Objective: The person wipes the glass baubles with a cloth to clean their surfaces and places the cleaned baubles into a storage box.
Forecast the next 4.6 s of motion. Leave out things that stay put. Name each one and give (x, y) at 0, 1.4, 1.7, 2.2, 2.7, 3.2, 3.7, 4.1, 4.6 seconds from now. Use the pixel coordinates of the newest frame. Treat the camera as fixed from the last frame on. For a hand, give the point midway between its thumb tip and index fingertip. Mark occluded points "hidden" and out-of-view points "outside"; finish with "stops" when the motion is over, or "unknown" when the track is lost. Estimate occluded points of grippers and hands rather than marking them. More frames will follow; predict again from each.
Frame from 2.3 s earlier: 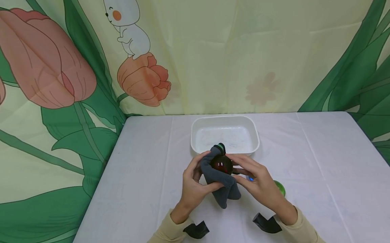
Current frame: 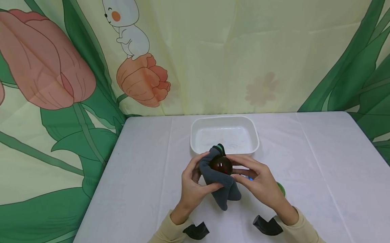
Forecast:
dark gray cloth: (219, 180) (220, 178) (219, 178) (219, 178) (219, 178) (221, 180) (212, 179) (209, 179) (206, 180)
red glass bauble: (221, 166) (222, 165) (221, 164) (222, 165) (221, 164) (224, 166) (224, 163) (222, 154) (215, 145)
left hand: (218, 167) (218, 167) (218, 166) (218, 167) (217, 166) (219, 167) (211, 168) (207, 169) (203, 172)
right hand: (232, 167) (232, 166) (232, 170) (231, 167) (228, 168) (228, 168) (228, 165) (224, 156) (216, 146)

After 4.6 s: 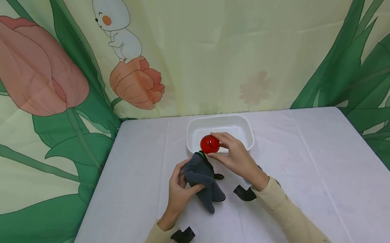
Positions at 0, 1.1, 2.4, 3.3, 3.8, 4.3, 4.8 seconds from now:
right hand: (211, 146) (204, 144) (204, 141) (216, 141) (224, 149) (235, 159) (241, 168)

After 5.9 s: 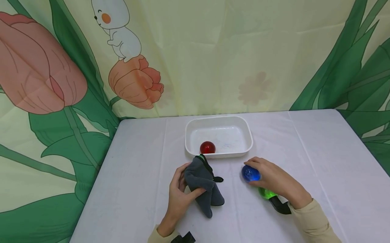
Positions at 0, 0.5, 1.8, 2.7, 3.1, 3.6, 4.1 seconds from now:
dark gray cloth: (203, 184) (203, 184) (205, 180) (214, 178) (214, 177) (215, 177) (211, 177)
blue glass bauble: (250, 173) (250, 174) (234, 166) (221, 165) (218, 164) (218, 163) (213, 164)
left hand: (200, 176) (199, 176) (203, 171) (214, 168) (215, 167) (216, 165) (212, 165)
right hand: (249, 174) (249, 175) (234, 169) (223, 164) (219, 162) (219, 161) (223, 159)

